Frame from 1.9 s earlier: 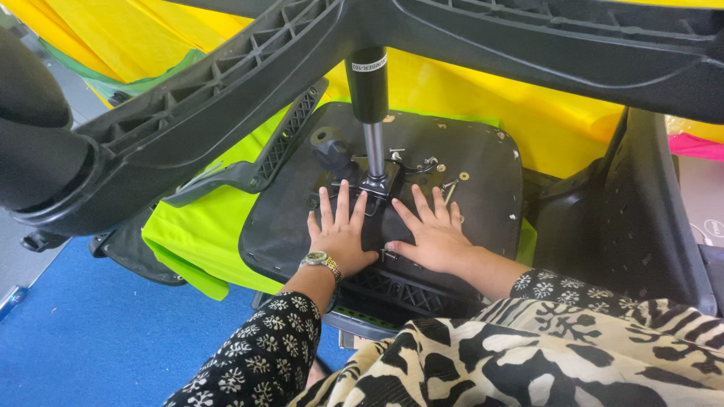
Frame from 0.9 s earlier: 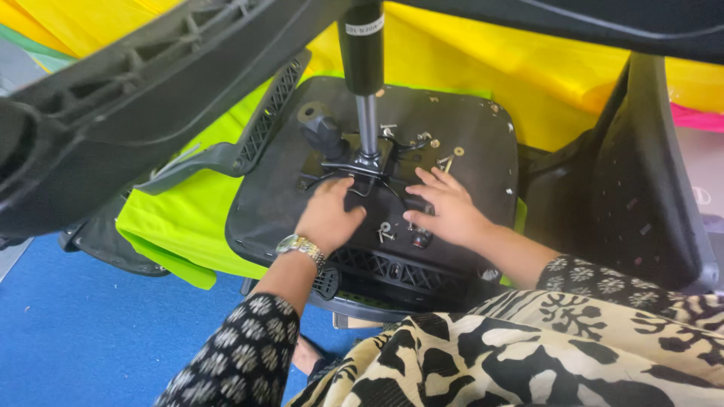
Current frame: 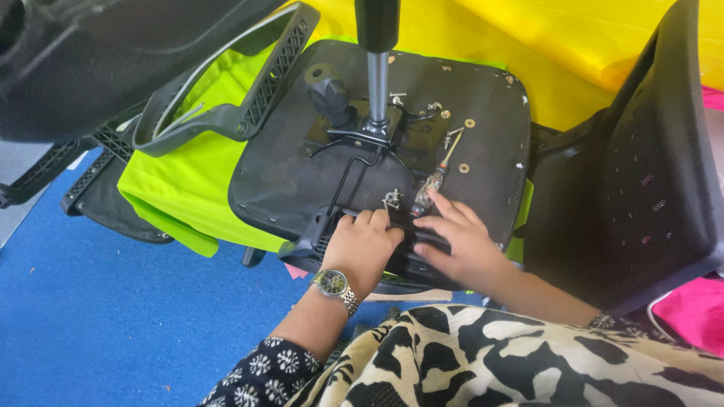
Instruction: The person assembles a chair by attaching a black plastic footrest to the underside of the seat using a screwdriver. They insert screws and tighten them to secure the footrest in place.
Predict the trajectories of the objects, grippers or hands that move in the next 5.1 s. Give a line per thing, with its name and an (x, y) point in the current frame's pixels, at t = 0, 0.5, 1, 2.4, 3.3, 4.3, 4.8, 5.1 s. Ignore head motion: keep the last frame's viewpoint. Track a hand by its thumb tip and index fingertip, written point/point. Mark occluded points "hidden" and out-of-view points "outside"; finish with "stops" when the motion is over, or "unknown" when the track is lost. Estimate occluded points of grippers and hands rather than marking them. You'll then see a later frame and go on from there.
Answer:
black plastic lattice footrest: (405, 249) (406, 247) (407, 243) (388, 236) (388, 236) (427, 242) stops
small metal screw: hidden hidden (396, 198) (338, 191) (329, 211) (340, 217) stops
left hand: (382, 246)/(391, 239) (377, 241)/(388, 231) (348, 225)/(325, 213) (337, 206)/(334, 180) (333, 222)/(331, 203) (338, 219)/(341, 212) (332, 213)/(337, 211) (329, 204)/(331, 211)
right hand: (418, 251)/(417, 224) (426, 273)/(418, 240) (412, 201)/(404, 191) (339, 190)/(340, 185) (382, 213)/(378, 202) (382, 244)/(371, 226) stops

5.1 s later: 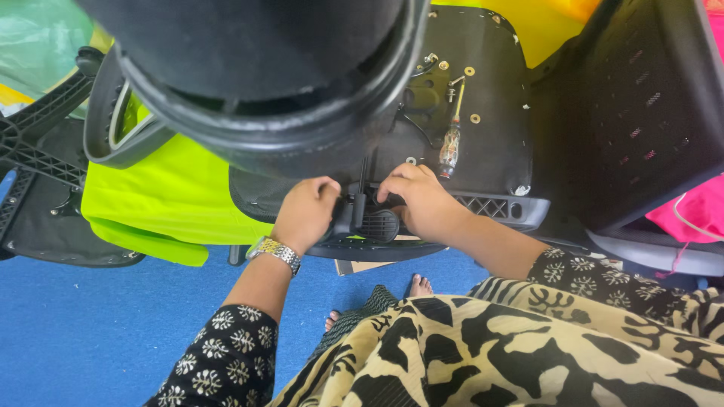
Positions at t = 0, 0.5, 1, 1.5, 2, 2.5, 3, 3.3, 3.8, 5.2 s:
left hand: (333, 187)/(334, 193) (344, 210)/(347, 207) (348, 195)/(347, 193) (348, 197)/(350, 191) (340, 215)/(346, 208) (350, 203)/(350, 201) (334, 189)/(336, 188) (340, 191)/(337, 192) (345, 199)/(340, 191) (348, 203)/(348, 196)
right hand: (395, 215)/(381, 200) (394, 218)/(381, 202) (397, 218)/(383, 202) (396, 218)/(382, 201) (397, 218)/(384, 202) (396, 217)/(383, 200) (383, 186)/(385, 171) (371, 179)/(363, 167) (369, 244)/(361, 193) (368, 225)/(353, 191)

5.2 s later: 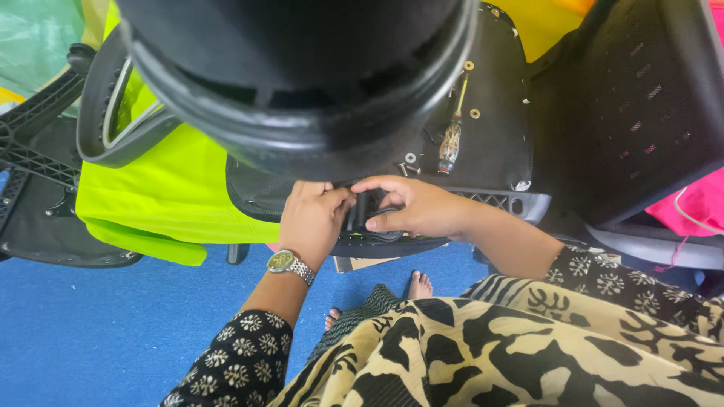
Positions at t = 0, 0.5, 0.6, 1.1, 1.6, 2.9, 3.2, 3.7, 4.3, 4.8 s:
black plastic lattice footrest: (452, 197) (453, 197) (452, 198) (453, 195) (453, 195) (452, 195) (452, 195) (476, 203) stops
left hand: (350, 204)/(349, 197) (350, 203)/(340, 189) (350, 203)/(341, 190) (309, 183)/(314, 174) (332, 184)/(329, 182) (331, 183)/(337, 170) (331, 184)/(332, 168) (352, 190)/(352, 181) (343, 188)/(340, 176) (338, 189)/(335, 184)
right hand: (370, 228)/(355, 193) (370, 229)/(354, 193) (370, 229)/(354, 194) (370, 228)/(354, 192) (369, 228)/(352, 192) (369, 229)/(353, 192) (374, 227)/(356, 186) (400, 200)/(397, 178) (416, 243)/(388, 180) (419, 233)/(387, 181)

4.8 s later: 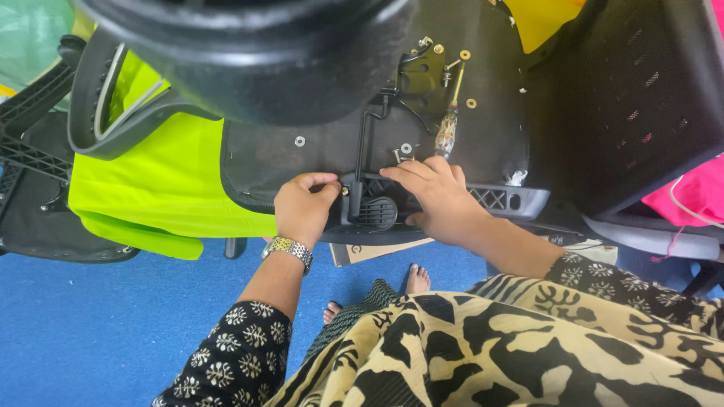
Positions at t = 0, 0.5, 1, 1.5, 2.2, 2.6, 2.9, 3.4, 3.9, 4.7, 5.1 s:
screwdriver with patterned handle: (449, 121) (449, 121) (449, 121) (449, 121) (449, 121) (450, 110) (425, 106) (358, 144) (364, 161) (357, 143) (350, 135)
black plastic lattice footrest: (469, 198) (469, 195) (468, 187) (478, 196) (411, 201) stops
left hand: (334, 184)/(332, 179) (338, 184)/(334, 180) (340, 186)/(334, 185) (337, 188)/(334, 187) (345, 199)/(332, 192) (345, 195)/(323, 195) (345, 201)/(323, 206) (346, 205)/(342, 195) (352, 203)/(343, 195) (349, 196)/(338, 187) (348, 194)/(339, 184)
right hand: (416, 228)/(383, 175) (410, 217)/(384, 175) (412, 211)/(382, 175) (432, 215)/(395, 185) (463, 166)/(428, 162) (461, 141)/(429, 133) (426, 132)/(413, 96) (363, 154)/(356, 120) (371, 146)/(361, 106) (373, 144)/(368, 110) (362, 137)/(358, 104)

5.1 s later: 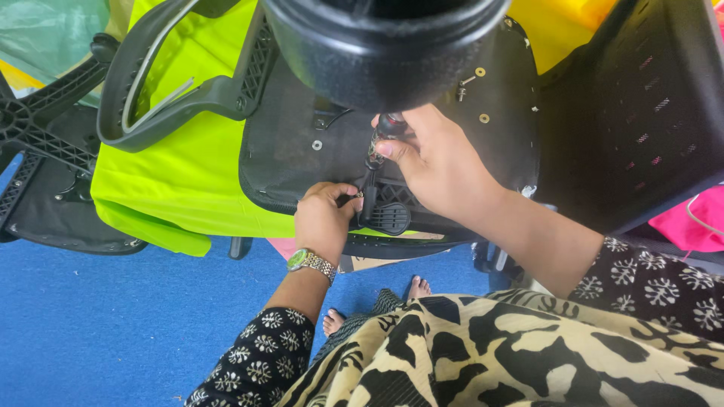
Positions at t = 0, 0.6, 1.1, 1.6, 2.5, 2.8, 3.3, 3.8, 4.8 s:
screwdriver with patterned handle: (379, 144) (372, 144) (364, 155) (378, 158) (387, 164) (386, 158) (393, 161) stops
right hand: (385, 147)/(383, 115) (360, 172)/(362, 131) (350, 154)/(345, 118) (366, 137)/(368, 123) (400, 152)/(400, 149) (401, 149)/(382, 131) (383, 145)/(380, 115) (389, 150)/(397, 137) (401, 176)/(403, 149)

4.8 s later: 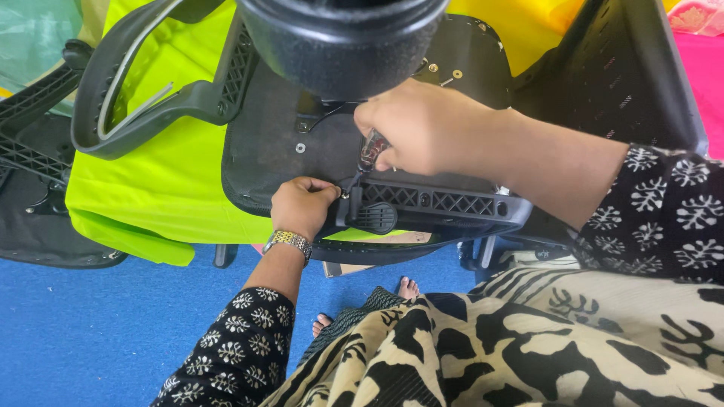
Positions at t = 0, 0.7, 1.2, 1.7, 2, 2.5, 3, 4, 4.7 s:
screwdriver with patterned handle: (371, 150) (373, 155) (363, 157) (368, 160) (357, 169) (357, 152) (354, 154) (357, 157) (354, 148)
right hand: (379, 169)/(380, 142) (373, 162)/(374, 140) (368, 152)/(371, 151) (382, 162)/(373, 150) (357, 154)/(383, 159) (352, 146)/(347, 127) (365, 157)/(342, 145) (336, 144)/(358, 129) (352, 164)/(354, 134)

